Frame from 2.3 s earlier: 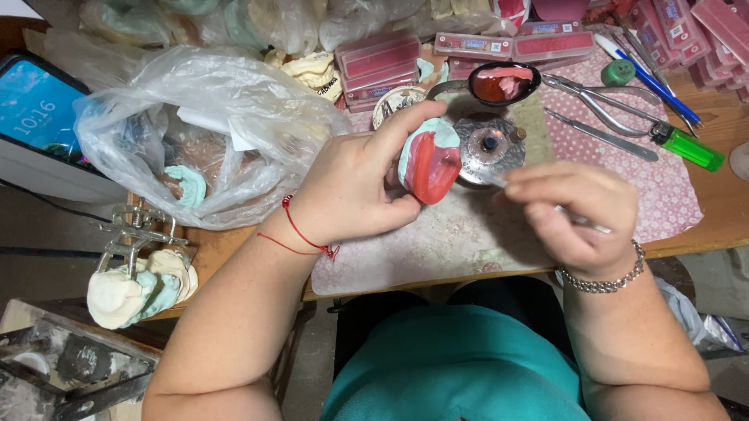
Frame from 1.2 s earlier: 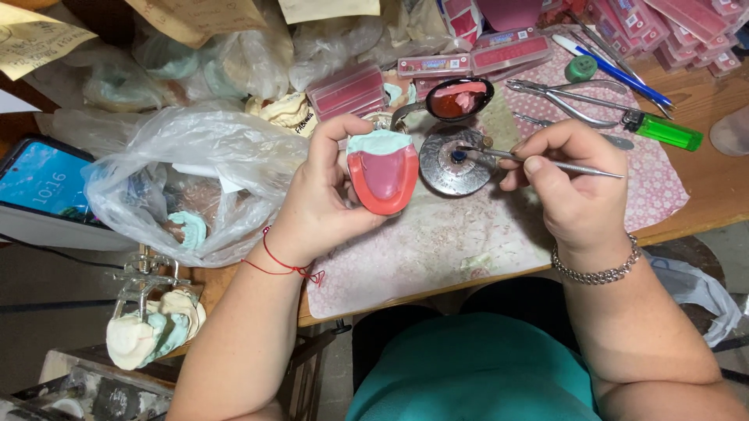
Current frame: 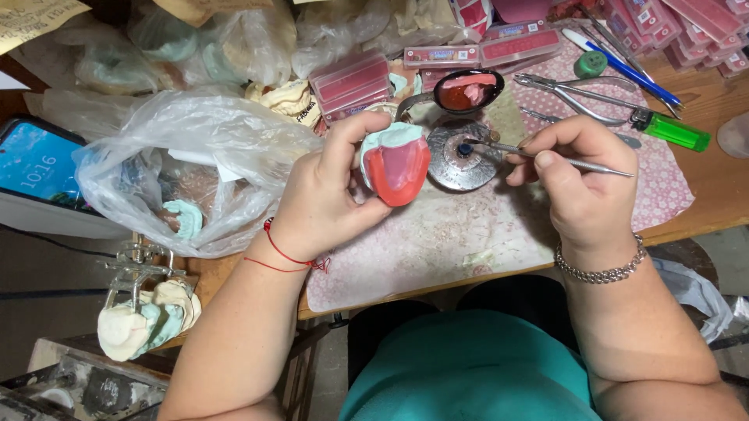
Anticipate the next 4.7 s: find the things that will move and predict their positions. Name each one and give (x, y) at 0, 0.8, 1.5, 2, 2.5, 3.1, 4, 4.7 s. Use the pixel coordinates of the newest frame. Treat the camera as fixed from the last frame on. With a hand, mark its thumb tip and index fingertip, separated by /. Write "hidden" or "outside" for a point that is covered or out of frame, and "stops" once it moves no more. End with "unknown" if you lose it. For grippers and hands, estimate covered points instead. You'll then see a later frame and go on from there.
metal wax spatula: (548, 158) (547, 158) (518, 200) (487, 216) (492, 213) (492, 203) (556, 143) (485, 206)
left hand: (399, 197)/(382, 124) (399, 195)/(381, 119) (388, 201)/(398, 127) (387, 203)/(399, 125) (385, 203)/(399, 124) (387, 202)/(399, 122) (400, 188)/(384, 124) (403, 184)/(387, 121)
right hand: (541, 149)/(533, 151) (541, 151)/(532, 152) (519, 203)/(496, 191) (487, 226)/(464, 211) (491, 222)/(470, 207) (493, 215)/(473, 199) (564, 144)/(546, 132) (488, 224)/(474, 206)

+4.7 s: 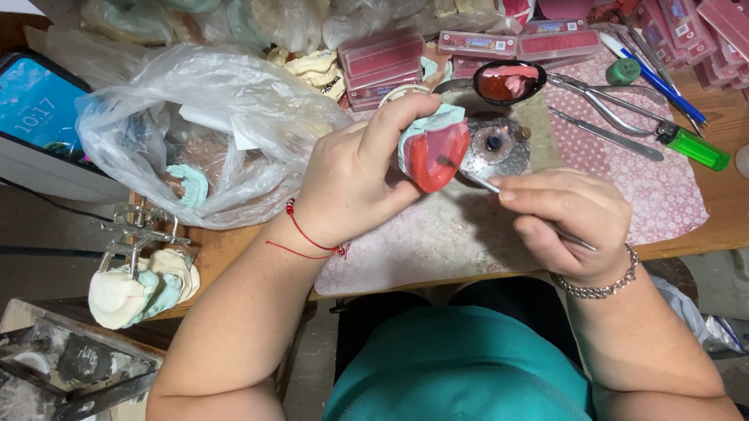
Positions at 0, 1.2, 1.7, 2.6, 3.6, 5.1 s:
dental cast with red wax rim: (434, 149) (436, 151) (435, 153) (407, 133) (416, 131) (436, 147)
metal wax spatula: (517, 202) (526, 198) (526, 197) (574, 160) (580, 162) (529, 201)
left hand: (433, 171)/(430, 103) (411, 183)/(442, 104) (426, 177)/(435, 109) (426, 178)/(387, 84) (433, 177)/(413, 83) (401, 174)/(433, 108)
right hand: (520, 221)/(504, 201) (531, 208)/(512, 191) (531, 212)/(511, 193) (569, 155)/(555, 154) (574, 149)/(563, 153) (527, 220)/(510, 197)

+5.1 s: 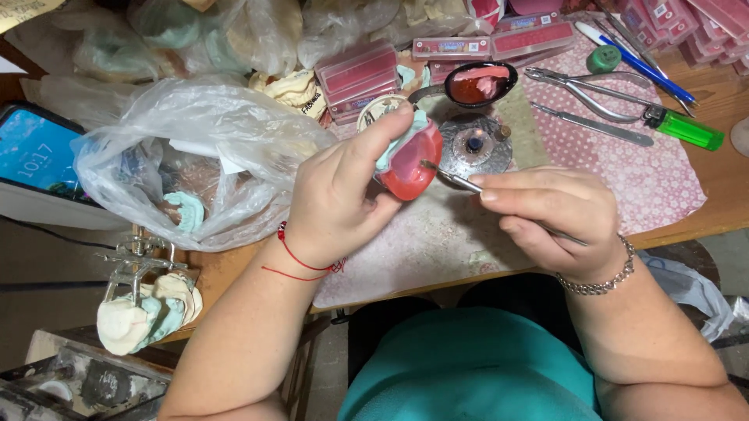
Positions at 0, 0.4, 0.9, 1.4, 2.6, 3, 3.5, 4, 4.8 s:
dental cast with red wax rim: (410, 157) (407, 156) (406, 157) (413, 159) (409, 156) (416, 165) (408, 162) (386, 141) (397, 157)
metal wax spatula: (506, 202) (495, 207) (475, 225) (490, 200) (490, 214) (497, 197) (486, 223) (558, 115) (569, 119)
left hand: (381, 185)/(400, 120) (404, 173)/(394, 121) (407, 171)/(392, 118) (392, 182)/(402, 121) (395, 178)/(395, 119) (405, 181)/(409, 127) (420, 180)/(396, 125) (407, 179)/(366, 83) (419, 177)/(388, 105)
right hand: (505, 221)/(487, 200) (500, 231)/(479, 206) (477, 255)/(463, 220) (493, 216)/(481, 201) (490, 227)/(478, 213) (501, 211)/(487, 198) (486, 236)/(471, 216) (548, 132)/(553, 107) (561, 119)/(557, 107)

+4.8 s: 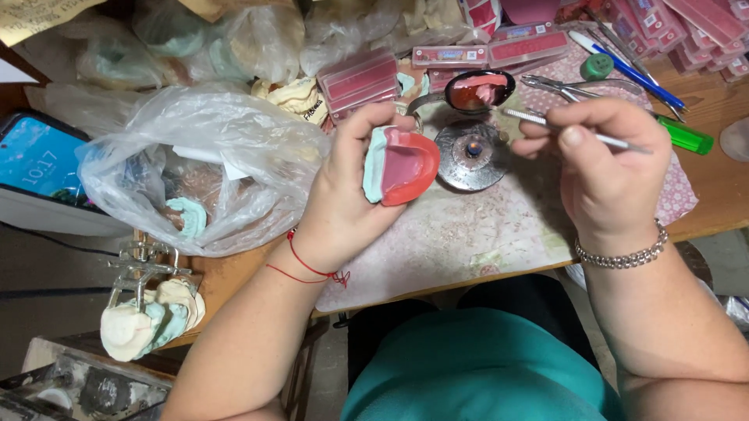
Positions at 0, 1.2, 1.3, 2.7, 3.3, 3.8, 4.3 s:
metal wax spatula: (564, 129) (500, 200) (505, 191) (560, 143) stops
left hand: (421, 185)/(391, 116) (422, 182)/(400, 127) (425, 182)/(401, 126) (406, 191)/(388, 110) (415, 184)/(385, 124) (405, 183)/(380, 124) (407, 184)/(384, 130)
right hand: (557, 129)/(553, 117) (504, 216)/(492, 197) (508, 206)/(496, 191) (563, 146)/(540, 136) (557, 144)/(543, 137) stops

